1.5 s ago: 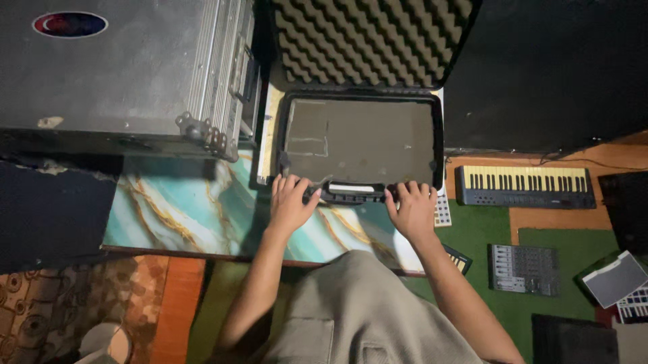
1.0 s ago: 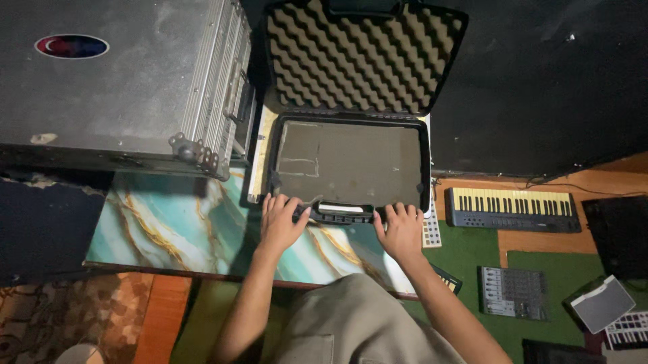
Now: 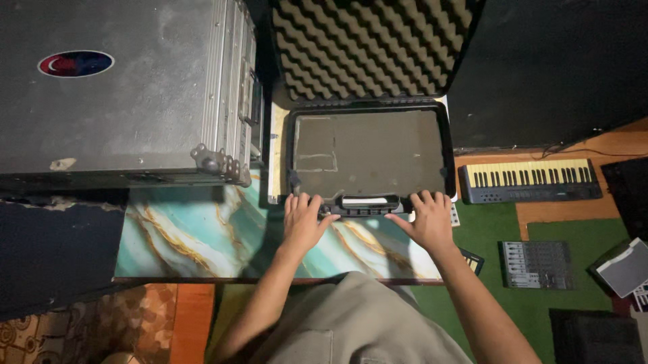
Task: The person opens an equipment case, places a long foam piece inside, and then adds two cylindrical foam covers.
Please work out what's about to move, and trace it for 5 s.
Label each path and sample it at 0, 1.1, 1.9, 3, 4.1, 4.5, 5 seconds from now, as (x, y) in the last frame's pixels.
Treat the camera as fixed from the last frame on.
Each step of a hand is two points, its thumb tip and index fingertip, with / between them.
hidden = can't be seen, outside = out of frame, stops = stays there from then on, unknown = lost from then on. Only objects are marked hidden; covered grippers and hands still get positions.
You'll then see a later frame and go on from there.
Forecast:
left hand: (337, 216)/(320, 201) (342, 233)/(323, 202) (444, 324)/(461, 302) outside outside outside outside
right hand: (388, 217)/(413, 200) (405, 218)/(419, 188) outside outside outside outside outside

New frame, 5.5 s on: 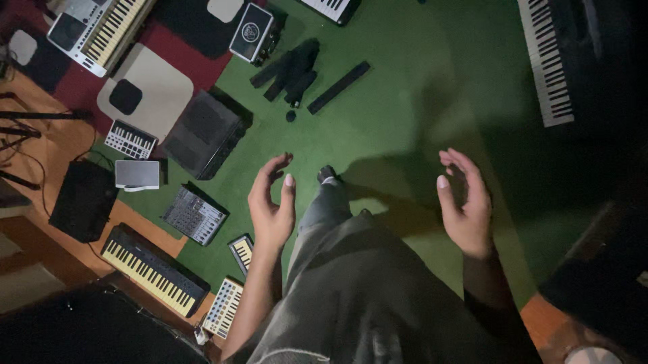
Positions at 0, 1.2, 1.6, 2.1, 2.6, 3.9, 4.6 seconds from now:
left hand: (289, 178)/(283, 157) (278, 87)/(272, 72) (288, 62)/(275, 49) (288, 51)/(272, 38) (268, 36)/(253, 22) (295, 49)/(283, 43) (323, 101)/(314, 96)
right hand: (441, 178)/(450, 151) (424, 62)/(427, 35) outside outside outside (346, 8)/outside (365, 60)/(363, 49)

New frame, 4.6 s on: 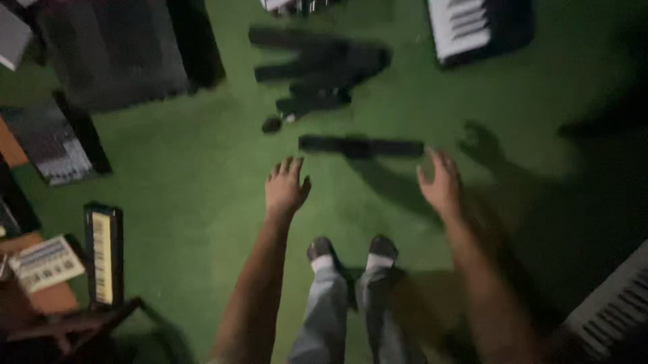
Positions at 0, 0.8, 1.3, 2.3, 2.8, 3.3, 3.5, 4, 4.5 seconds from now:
long black foam strip: (361, 147) (366, 152) (369, 159) (360, 239) (381, 291) (380, 361) outside outside outside
left hand: (309, 179)/(300, 157) (313, 164)/(315, 139) (310, 161)/(311, 142) (215, 279)/(206, 248) outside unknown
right hand: (419, 171)/(430, 150) (417, 176)/(418, 150) (420, 168)/(419, 158) (484, 269)/(492, 245) outside unknown

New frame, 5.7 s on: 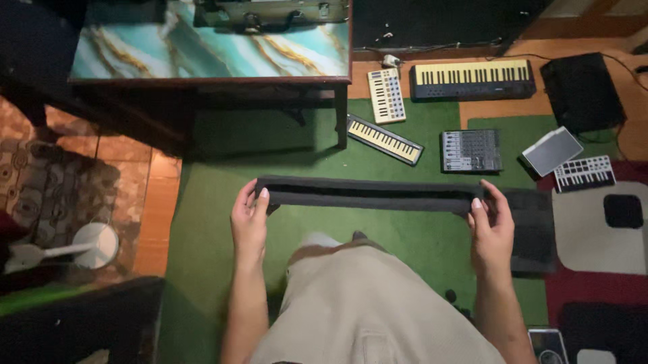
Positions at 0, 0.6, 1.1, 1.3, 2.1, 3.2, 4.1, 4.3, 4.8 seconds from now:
long black foam strip: (370, 194) (335, 116) (312, 63) (306, 53) (301, 44) (312, 26) outside outside outside
left hand: (263, 192)/(260, 180) (241, 120)/(238, 114) (223, 72)/(215, 63) (217, 62)/(210, 51) (218, 56)/(213, 51) (234, 33)/(226, 28) (248, 2)/outside (250, 3)/outside outside
right hand: (475, 203)/(483, 185) (431, 112)/(433, 98) (406, 61)/(410, 49) (397, 50)/(398, 39) (386, 40)/(390, 24) (387, 30)/(395, 9) (361, 3)/outside outside (363, 2)/outside

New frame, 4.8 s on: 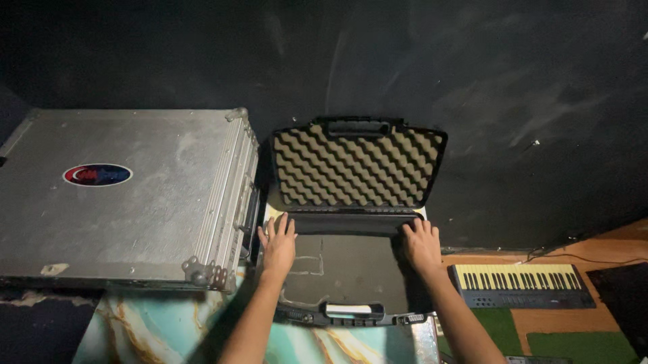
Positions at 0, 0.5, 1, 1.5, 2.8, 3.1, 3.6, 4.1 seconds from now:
long black foam strip: (350, 223) (348, 221) (354, 222) (354, 216) (351, 212) (351, 210) stops
left hand: (296, 235)/(291, 221) (297, 236)/(288, 220) (311, 242)/(305, 234) (313, 240)/(308, 233) (308, 232)/(304, 220) (309, 232)/(306, 228) (309, 231)/(306, 228) (305, 235)/(306, 224)
right hand: (410, 241)/(406, 224) (408, 237)/(400, 219) (392, 239)/(400, 229) stops

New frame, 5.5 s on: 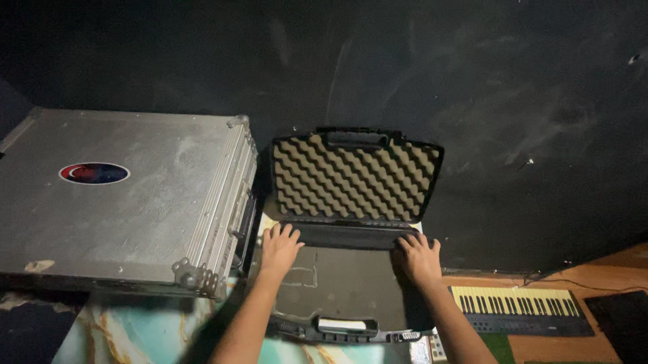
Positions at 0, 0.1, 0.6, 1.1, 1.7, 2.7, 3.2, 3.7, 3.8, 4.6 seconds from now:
left hand: (302, 244)/(295, 234) (300, 245)/(295, 234) (303, 263)/(297, 234) (312, 333)/(306, 304) (241, 339)/(242, 310) outside outside outside unknown
right hand: (398, 253)/(400, 238) (400, 252)/(400, 237) (401, 268)/(407, 244) (434, 330)/(435, 300) (396, 353)/(399, 324) outside unknown

